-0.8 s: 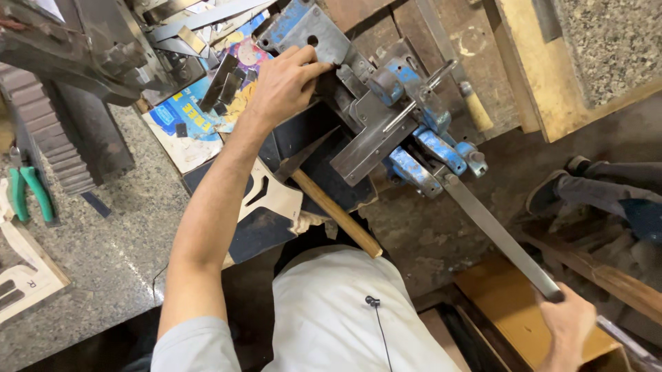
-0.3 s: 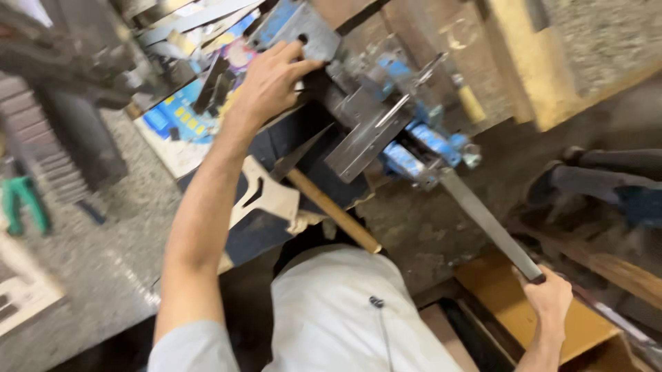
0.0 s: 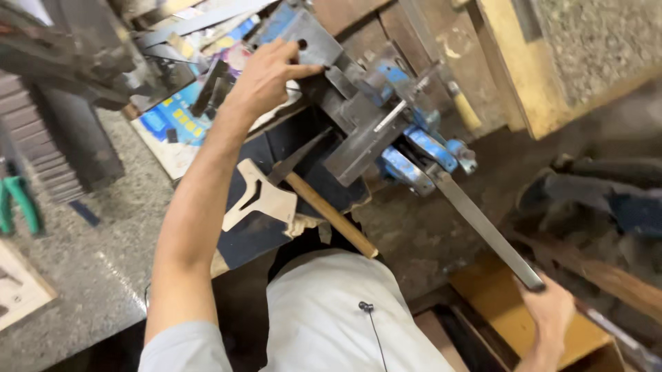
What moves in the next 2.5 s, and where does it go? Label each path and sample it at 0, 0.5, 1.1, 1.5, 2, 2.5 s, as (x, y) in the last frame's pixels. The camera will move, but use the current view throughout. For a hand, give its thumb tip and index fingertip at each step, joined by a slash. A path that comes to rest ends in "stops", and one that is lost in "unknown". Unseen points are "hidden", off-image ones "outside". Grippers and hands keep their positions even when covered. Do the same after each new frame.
Y-shaped slotted wooden piece: (263, 196) (263, 196) (263, 196) (259, 210) (241, 224) (250, 232)
long steel lever of the bending machine: (488, 230) (492, 229) (489, 251) stops
thin dark metal strip: (326, 70) (317, 78) (191, 177) (209, 196) (227, 215) (244, 218)
left hand: (287, 77)/(322, 66) (268, 80)/(310, 71) (181, 216)/(189, 189) (213, 241)/(211, 224) (214, 235)/(215, 217) (219, 236)/(234, 223)
right hand: (516, 273)/(532, 274) (520, 275)/(539, 273) (332, 240)/(334, 220) (267, 228)/(251, 198) (253, 235)/(237, 208) (257, 247)/(236, 204)

